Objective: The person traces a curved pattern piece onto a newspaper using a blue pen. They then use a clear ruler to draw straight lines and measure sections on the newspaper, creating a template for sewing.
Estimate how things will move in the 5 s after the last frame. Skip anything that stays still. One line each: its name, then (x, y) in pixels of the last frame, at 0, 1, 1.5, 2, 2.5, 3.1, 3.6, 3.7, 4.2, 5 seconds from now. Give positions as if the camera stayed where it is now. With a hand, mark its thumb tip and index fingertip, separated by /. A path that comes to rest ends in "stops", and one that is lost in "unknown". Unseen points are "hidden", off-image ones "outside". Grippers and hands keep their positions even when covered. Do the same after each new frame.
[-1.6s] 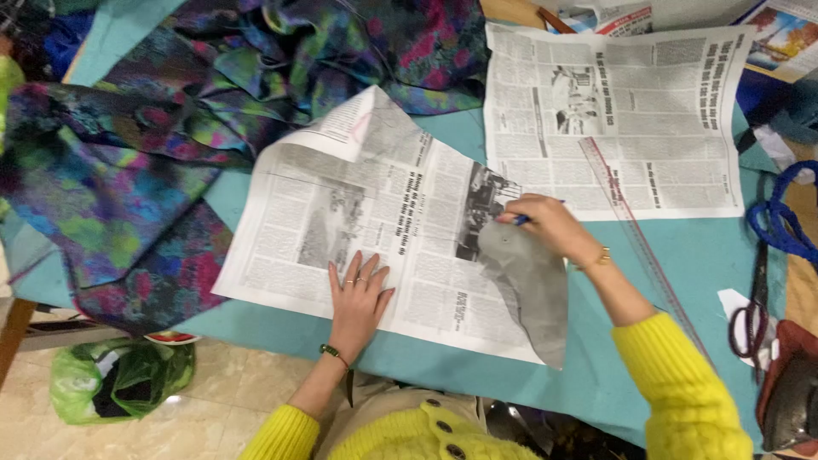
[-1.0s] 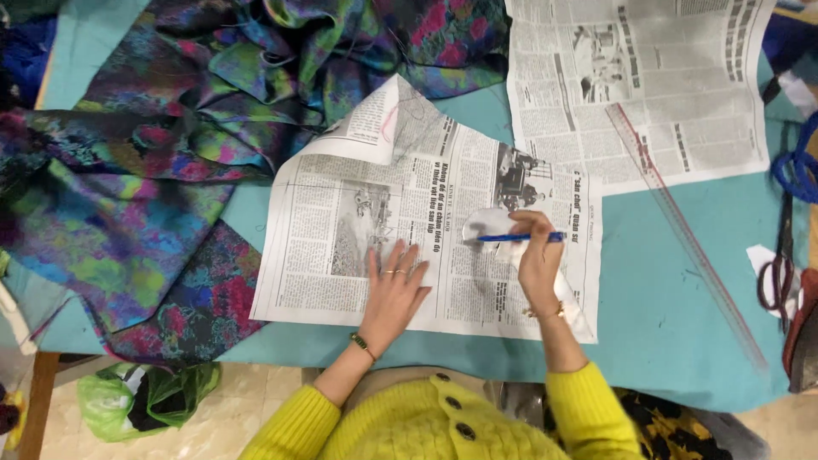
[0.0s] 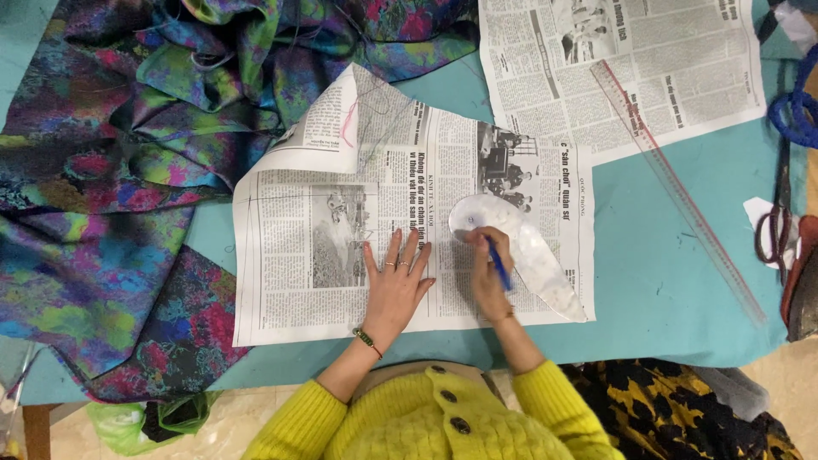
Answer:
blue pen: (497, 262) (512, 217) (486, 187) (545, 202) (551, 180) (546, 171) stops
white curved pattern template: (527, 252) (486, 220) (448, 203) (456, 204) (467, 190) (466, 198) stops
left hand: (434, 279)/(430, 245) (433, 279)/(429, 246) (434, 279)/(428, 246) (434, 281)/(420, 236) (435, 283)/(418, 236) (436, 286)/(411, 231) (434, 285)/(410, 232) (433, 284)/(410, 231) (434, 283)/(409, 232) (432, 281)/(405, 240)
right hand: (477, 234)/(470, 232) (493, 212)/(501, 209) (457, 195)/(474, 181) (511, 205)/(540, 187) (519, 179)/(531, 175) (522, 161)/(529, 160) (523, 162)/(532, 163) stops

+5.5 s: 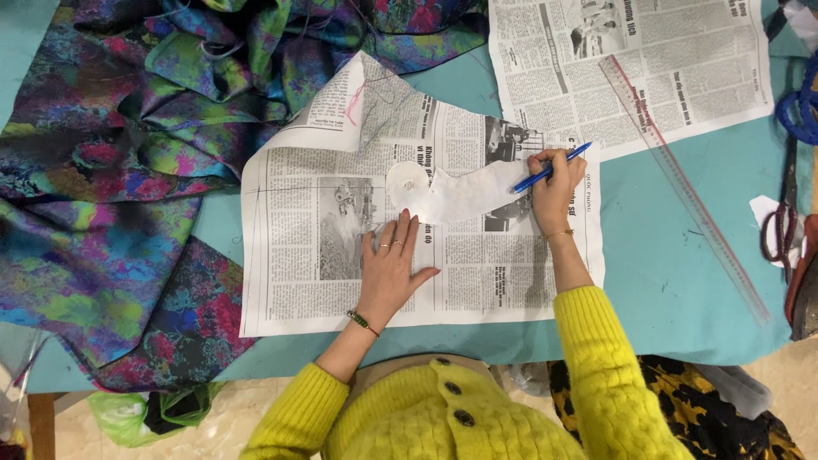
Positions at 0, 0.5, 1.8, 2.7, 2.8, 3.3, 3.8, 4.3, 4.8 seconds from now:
blue pen: (550, 169) (550, 168) (403, 242) (437, 241) (463, 239) (522, 226) (413, 240) (490, 244) (529, 179)
left hand: (440, 272)/(415, 221) (440, 266)/(415, 220) (424, 211)/(431, 179) (423, 212)/(427, 180) (424, 212)/(428, 179) (425, 211)/(429, 179) (424, 212)/(429, 178) (422, 208)/(425, 177) (432, 236)/(433, 216)
right hand: (529, 158)/(538, 161) (529, 159)/(538, 162) (392, 239)/(391, 228) (425, 239)/(422, 235) (450, 239)/(441, 236) (515, 223)/(506, 219) (402, 240)/(397, 231) (482, 245)/(479, 236) (503, 207)/(521, 164)

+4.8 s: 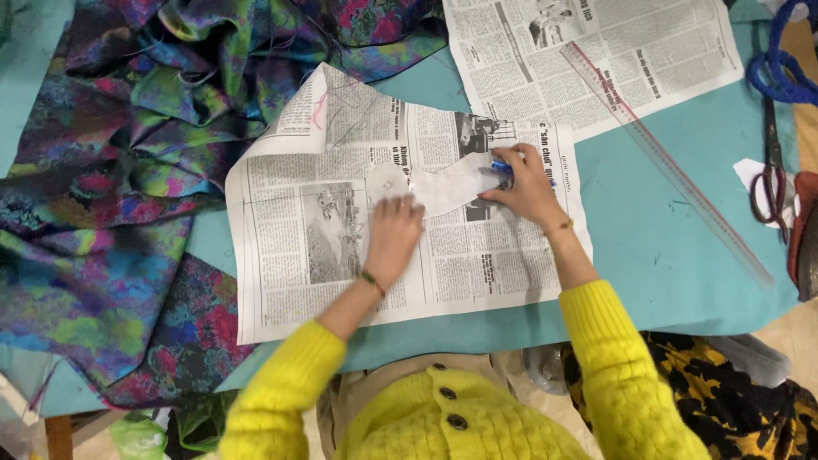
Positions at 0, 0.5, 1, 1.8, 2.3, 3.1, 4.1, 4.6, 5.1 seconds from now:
blue pen: (504, 166) (527, 159) (581, 181) (572, 186) (526, 149) (509, 160) (685, 178) (623, 187) (471, 230)
white curved pattern template: (451, 184) (456, 181) (515, 161) (496, 180) (452, 172) (452, 180) (498, 150) stops
clear ruler with red markings: (666, 164) (666, 164) (666, 164) (666, 164) (666, 164) (666, 164) (665, 171) (599, 173) (407, 249)
left hand: (417, 231)/(416, 212) (466, 288)/(460, 261) (469, 287)/(459, 263) (464, 287)/(458, 270) (422, 253)/(412, 227) (405, 231)/(388, 196) (402, 230)/(387, 199) (394, 245)/(381, 218) (358, 258)/(360, 253)
right hand: (482, 196)/(494, 152) (492, 196)/(503, 152) (559, 180)/(571, 180) (552, 186)/(561, 190) (496, 150)/(501, 149) (483, 149)/(495, 159) (657, 179)/(686, 169) (631, 198)/(604, 186) (455, 246)/(439, 238)

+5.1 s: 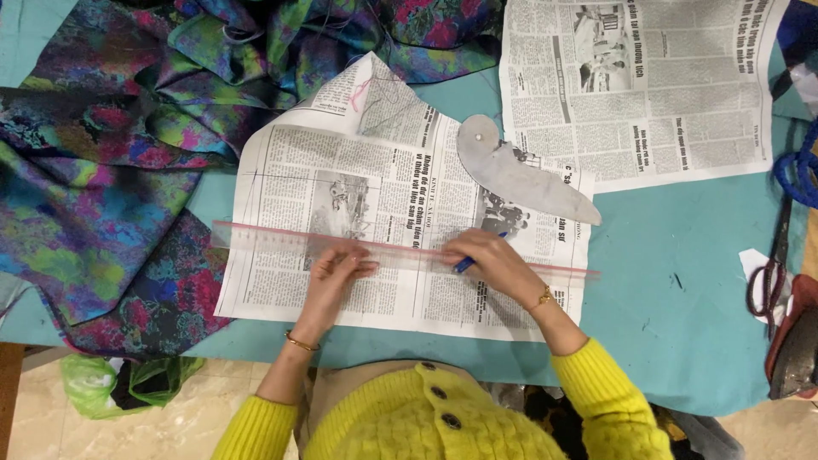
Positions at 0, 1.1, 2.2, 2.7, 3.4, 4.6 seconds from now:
blue pen: (476, 256) (506, 222) (491, 227) (491, 226) (469, 232) (447, 234)
clear ruler with red markings: (406, 257) (331, 259) (330, 255) (330, 251) (327, 243) (329, 230)
left hand: (357, 256)/(360, 251) (287, 268)/(276, 247) (284, 262)/(274, 244) (284, 257)/(275, 239) (283, 244)/(275, 227) (284, 228)/(277, 218)
right hand: (456, 267)/(443, 256) (487, 223)/(486, 221) (475, 229)/(473, 225) (476, 227)/(472, 226) (455, 235)/(454, 231) (431, 238)/(426, 232)

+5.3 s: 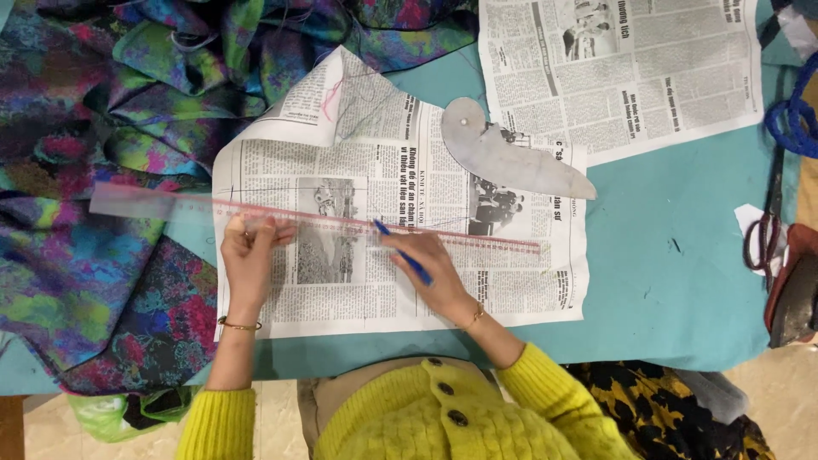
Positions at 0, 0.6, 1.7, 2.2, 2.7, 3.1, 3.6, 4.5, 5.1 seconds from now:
blue pen: (403, 252) (467, 338) (485, 220) (474, 218) (496, 205) (487, 212) (470, 218) (489, 215) (477, 224)
clear ruler with red markings: (320, 229) (439, 333) (328, 266) (324, 263) (324, 267) (324, 268) (323, 269) (322, 270) (321, 262)
left hand: (270, 221)/(267, 217) (404, 307)/(410, 303) (284, 283)/(265, 267) (281, 278)/(260, 262) (281, 281)/(260, 269) (284, 284)/(261, 270) (284, 284)/(262, 271) (286, 283)/(263, 273) (284, 272)/(263, 257)
right hand: (394, 257)/(381, 243) (445, 343)/(452, 337) (476, 220)/(471, 218) (466, 219)/(462, 216) (485, 205)/(481, 203) (478, 215)/(474, 211) (461, 222)/(457, 218) (481, 220)/(476, 217) (467, 226)/(463, 222)

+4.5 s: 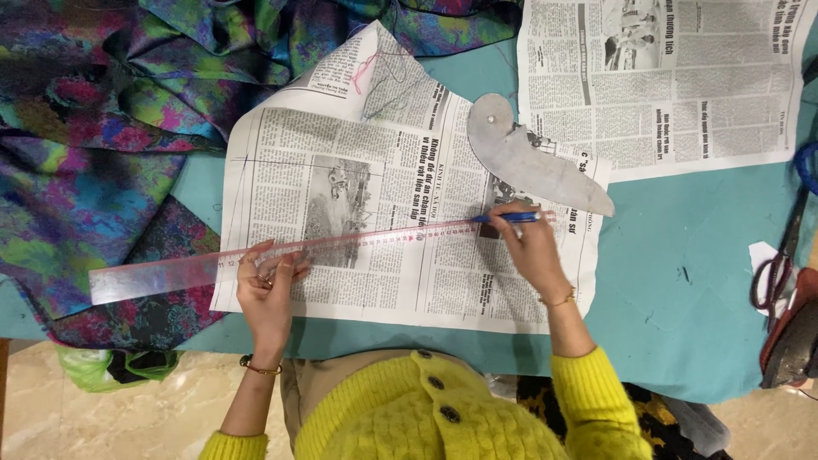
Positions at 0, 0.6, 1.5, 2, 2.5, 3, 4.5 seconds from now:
blue pen: (504, 217) (490, 224) (466, 354) (478, 431) (479, 415) (478, 419) (540, 391)
clear ruler with red markings: (327, 250) (326, 242) (469, 360) (479, 428) (475, 424) stops
left hand: (289, 259)/(266, 246) (289, 248)/(269, 230) (447, 318)/(454, 304) (469, 326)/(490, 296) (467, 313)/(485, 295) (468, 314)/(488, 300) (470, 322)/(486, 301)
right hand: (494, 220)/(490, 217) (480, 225)/(476, 221) (458, 354)/(465, 329) (472, 415)/(481, 399) (475, 398)/(479, 386) (472, 402)/(475, 391) (554, 391)/(541, 361)

